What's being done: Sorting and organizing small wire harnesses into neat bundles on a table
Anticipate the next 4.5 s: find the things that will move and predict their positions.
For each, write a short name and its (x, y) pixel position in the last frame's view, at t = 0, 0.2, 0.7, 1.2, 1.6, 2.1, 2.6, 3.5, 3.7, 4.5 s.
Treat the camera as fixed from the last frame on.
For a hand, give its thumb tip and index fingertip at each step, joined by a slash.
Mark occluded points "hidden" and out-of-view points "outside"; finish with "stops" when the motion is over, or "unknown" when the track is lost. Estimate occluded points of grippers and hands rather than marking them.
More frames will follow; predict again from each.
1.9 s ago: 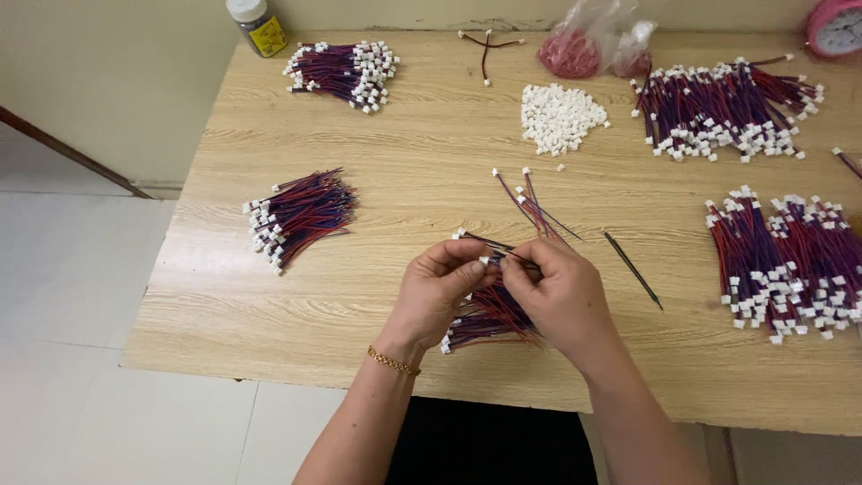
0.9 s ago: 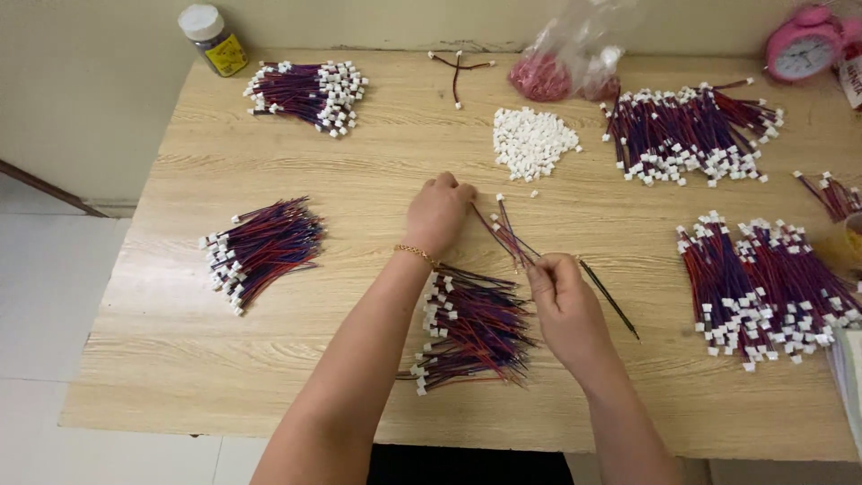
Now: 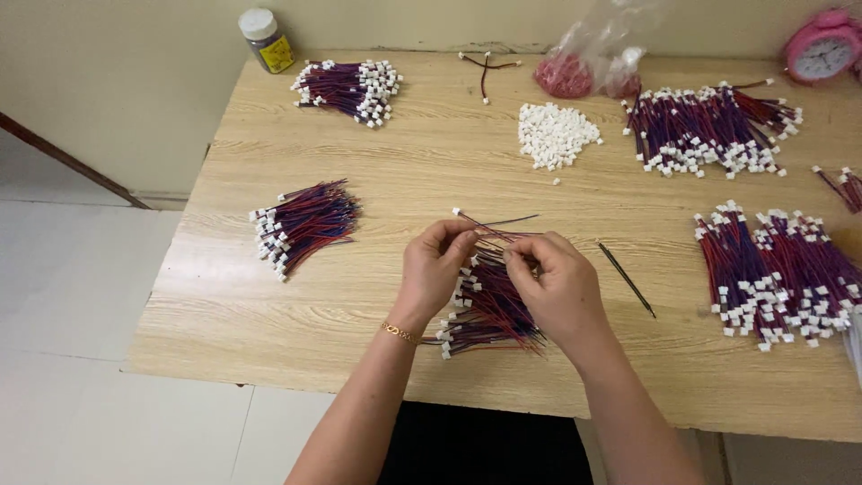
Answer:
thin bunch of black wires: (626, 279) (626, 279) (626, 279) (626, 279) (626, 279) (607, 260) (601, 257) (576, 234) (536, 244) (527, 265)
red and purple wire harness with white plug: (496, 240) (493, 244) (488, 254) (486, 258) (493, 265) hidden hidden hidden hidden hidden
red and purple wire harness with white plug: hidden hidden (512, 234) (512, 234) (512, 234) (512, 234) (512, 232) (506, 219) (507, 234) (492, 263)
left hand: (473, 235)/(474, 228) (471, 242)/(477, 236) (470, 252)/(476, 247) (471, 257)/(476, 253) (478, 268)/(481, 264) (444, 245)/(444, 233) (483, 239)/(477, 230) (476, 227)/(478, 217) (488, 248)/(487, 231) (474, 270)/(479, 252)
right hand: (510, 257)/(509, 254) (507, 253)/(507, 252) (500, 258)/(501, 261) (491, 263)/(493, 265) (500, 268)/(501, 271) (613, 268)/(620, 276) (614, 264)/(618, 267) (581, 248)/(571, 241) (536, 255)/(527, 253) (507, 266)/(507, 259)

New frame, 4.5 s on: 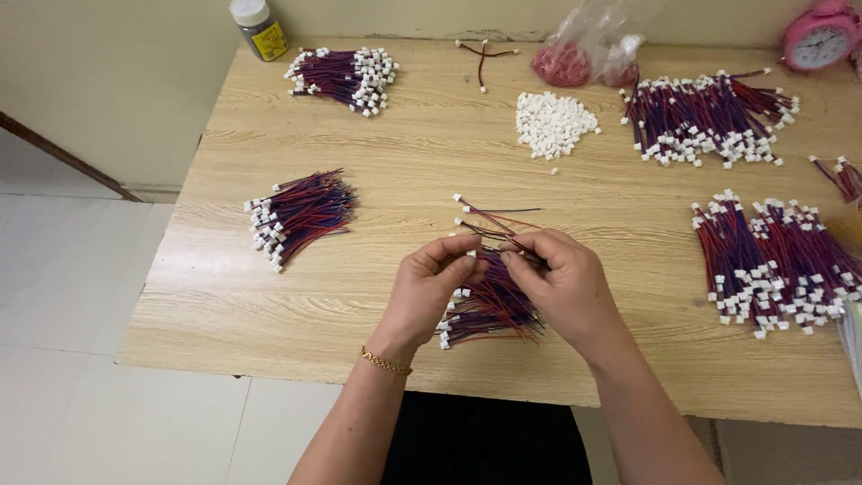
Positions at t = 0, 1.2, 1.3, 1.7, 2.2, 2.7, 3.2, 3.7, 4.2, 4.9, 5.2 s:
thin bunch of black wires: (525, 253) (507, 254) (506, 253) hidden hidden hidden hidden hidden hidden hidden hidden
red and purple wire harness with white plug: (490, 252) (489, 255) (487, 254) (494, 232) (489, 225) (493, 223) (494, 227) hidden hidden hidden hidden
red and purple wire harness with white plug: (501, 212) (501, 212) (501, 212) (501, 212) (501, 212) (501, 212) (501, 212) (500, 215) (496, 235) (498, 250) (497, 250)
left hand: (472, 260)/(476, 242) (480, 269)/(481, 256) (479, 270)/(479, 256) (454, 228)/(458, 217) (460, 225)/(461, 219) (456, 221)/(465, 214) (454, 224)/(464, 216) (469, 217)/(467, 206) (478, 231)/(481, 222) (483, 255)/(490, 244) (483, 256)/(487, 243)
right hand: (505, 255)/(504, 248) (492, 259)/(493, 260) (490, 259)/(490, 259) (549, 213)/(537, 221) (519, 238)/(515, 233) (530, 235)/(523, 235) (529, 244)/(524, 239) (529, 237)/(525, 231) (515, 244)/(512, 243) (513, 253)/(513, 252) (512, 254)/(513, 254)

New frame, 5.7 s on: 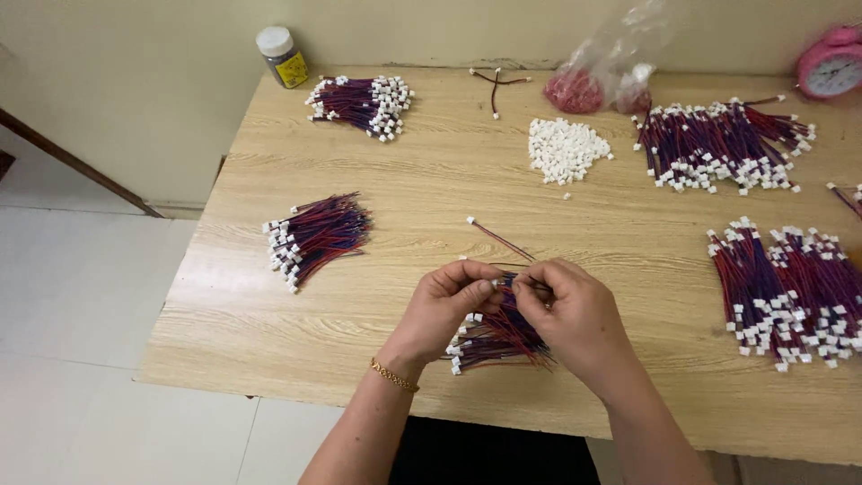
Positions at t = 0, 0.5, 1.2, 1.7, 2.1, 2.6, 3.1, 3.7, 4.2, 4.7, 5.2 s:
bundle of red and purple wire harnesses: (496, 331) (496, 331) (496, 331) (496, 331) (496, 331) (496, 331) (496, 331) (496, 331) (496, 331) (496, 331) (498, 305)
red and purple wire harness with white plug: (501, 238) (501, 238) (501, 238) (501, 238) (495, 232) (502, 235) (504, 279) (501, 283) (507, 287) (510, 257) hidden
left hand: (489, 285)/(496, 276) (491, 284)/(498, 273) (492, 275)/(497, 268) (494, 273)/(501, 265) (472, 222)/(474, 204) (476, 227)/(476, 219) (487, 281)/(492, 269) (484, 283)/(491, 272) (496, 286)/(502, 275) (488, 261)/(496, 251) (490, 405)/(455, 304)
right hand: (516, 285)/(519, 284) (515, 283)/(520, 281) (509, 279)/(511, 277) (503, 271)/(508, 270) (512, 259)/(510, 259) (534, 252)/(531, 255) (518, 281)/(518, 279) (514, 289)/(518, 291) (516, 288)/(521, 288) (525, 265)/(529, 242) (494, 334)/(510, 257)

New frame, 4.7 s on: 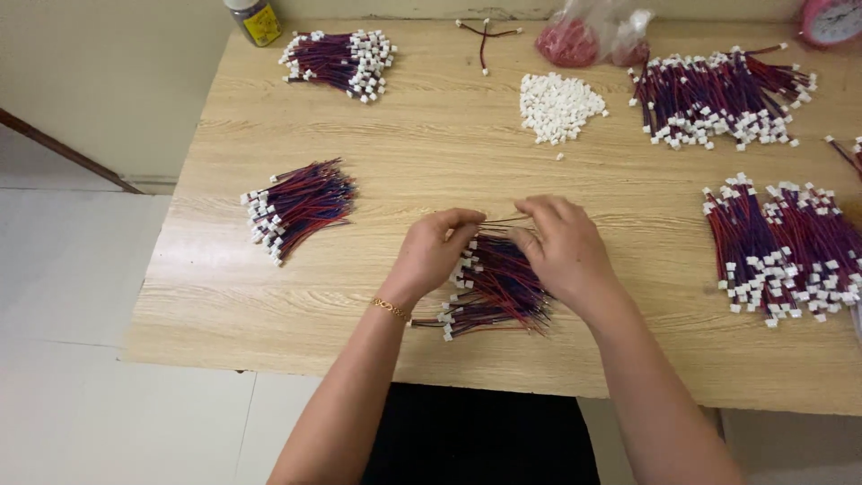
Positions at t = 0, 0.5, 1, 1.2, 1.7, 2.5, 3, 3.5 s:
bundle of red and purple wire harnesses: (498, 286) (486, 273) (495, 250) (496, 249) (509, 224) (517, 210) (512, 204) (499, 209)
left hand: (476, 228)/(484, 217) (481, 374)/(442, 274) (451, 285)/(424, 235) (478, 314)/(460, 277) (481, 232)/(469, 197) (500, 255)/(492, 191) (497, 240)/(496, 196) (497, 240)/(492, 192)
right hand: (514, 230)/(518, 206) (484, 302)/(499, 223) (542, 235)/(543, 212) (546, 253)/(523, 226) (524, 275)/(508, 255) (578, 202)/(590, 183) (517, 200)/(528, 186) (555, 166)/(547, 158)

